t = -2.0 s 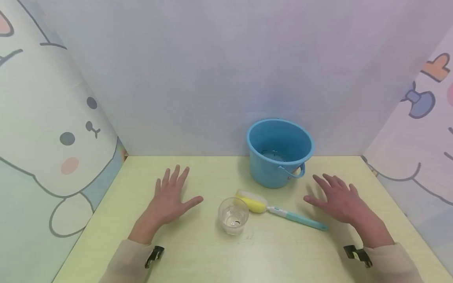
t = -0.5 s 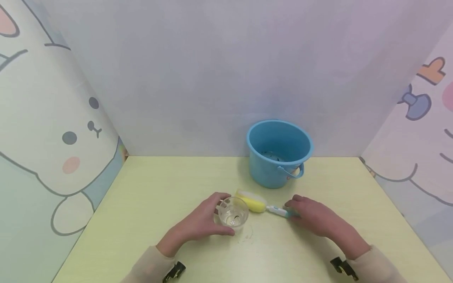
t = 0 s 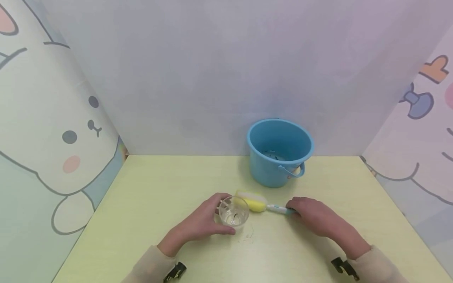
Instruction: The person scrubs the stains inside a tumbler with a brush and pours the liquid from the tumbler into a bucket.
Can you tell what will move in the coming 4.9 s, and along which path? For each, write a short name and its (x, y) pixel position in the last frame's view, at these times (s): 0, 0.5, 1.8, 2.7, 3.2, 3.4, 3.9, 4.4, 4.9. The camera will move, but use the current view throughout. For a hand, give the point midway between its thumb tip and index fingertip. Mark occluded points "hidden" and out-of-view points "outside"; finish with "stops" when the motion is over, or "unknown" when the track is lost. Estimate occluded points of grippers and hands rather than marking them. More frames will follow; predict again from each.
yellow sponge brush with teal handle: (280, 209) (287, 198) (272, 184) (249, 184) (249, 186) (251, 186) (255, 187) (257, 187) (253, 186)
right hand: (293, 217) (301, 206) (286, 183) (256, 185) (256, 189) (258, 189) (262, 189) (266, 187) (261, 184)

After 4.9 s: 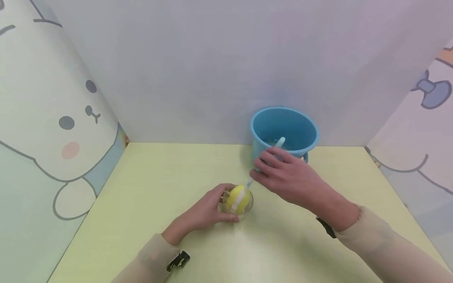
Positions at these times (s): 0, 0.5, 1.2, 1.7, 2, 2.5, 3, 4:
yellow sponge brush with teal handle: (255, 176) (254, 176) (260, 176) (261, 173) (262, 172) (267, 172) stops
right hand: (264, 175) (263, 176) (270, 175) (271, 172) (273, 171) (279, 170) stops

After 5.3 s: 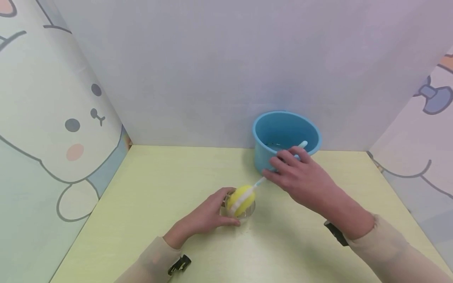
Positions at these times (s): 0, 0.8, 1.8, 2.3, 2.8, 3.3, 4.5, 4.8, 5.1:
yellow sponge brush with teal handle: (266, 178) (274, 179) (267, 178) (271, 175) (278, 176) (282, 180) (277, 175) (283, 178) (287, 179)
right hand: (276, 176) (285, 179) (279, 176) (284, 172) (292, 173) (298, 176) (293, 173) (301, 175) (306, 177)

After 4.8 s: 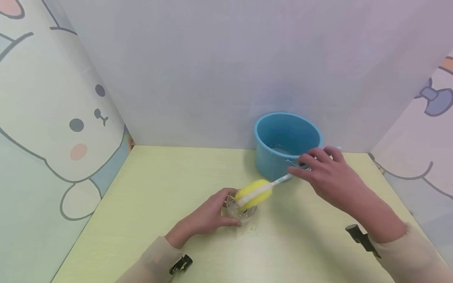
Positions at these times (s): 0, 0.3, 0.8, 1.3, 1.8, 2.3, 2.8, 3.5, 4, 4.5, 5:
yellow sponge brush with teal handle: (285, 178) (289, 179) (293, 179) (296, 181) (300, 183) (302, 184) (301, 188) (295, 197) (292, 201) stops
right hand: (303, 176) (307, 178) (312, 179) (316, 181) (318, 187) (318, 190) (315, 195) (307, 203) (305, 207) (304, 209) (303, 210)

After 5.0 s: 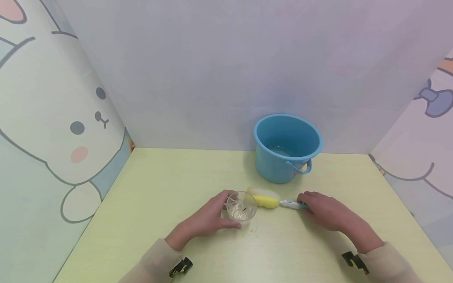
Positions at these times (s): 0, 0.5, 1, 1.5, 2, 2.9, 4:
right hand: (303, 212) (306, 204) (325, 168) (331, 135) (324, 131) (320, 135) (320, 135)

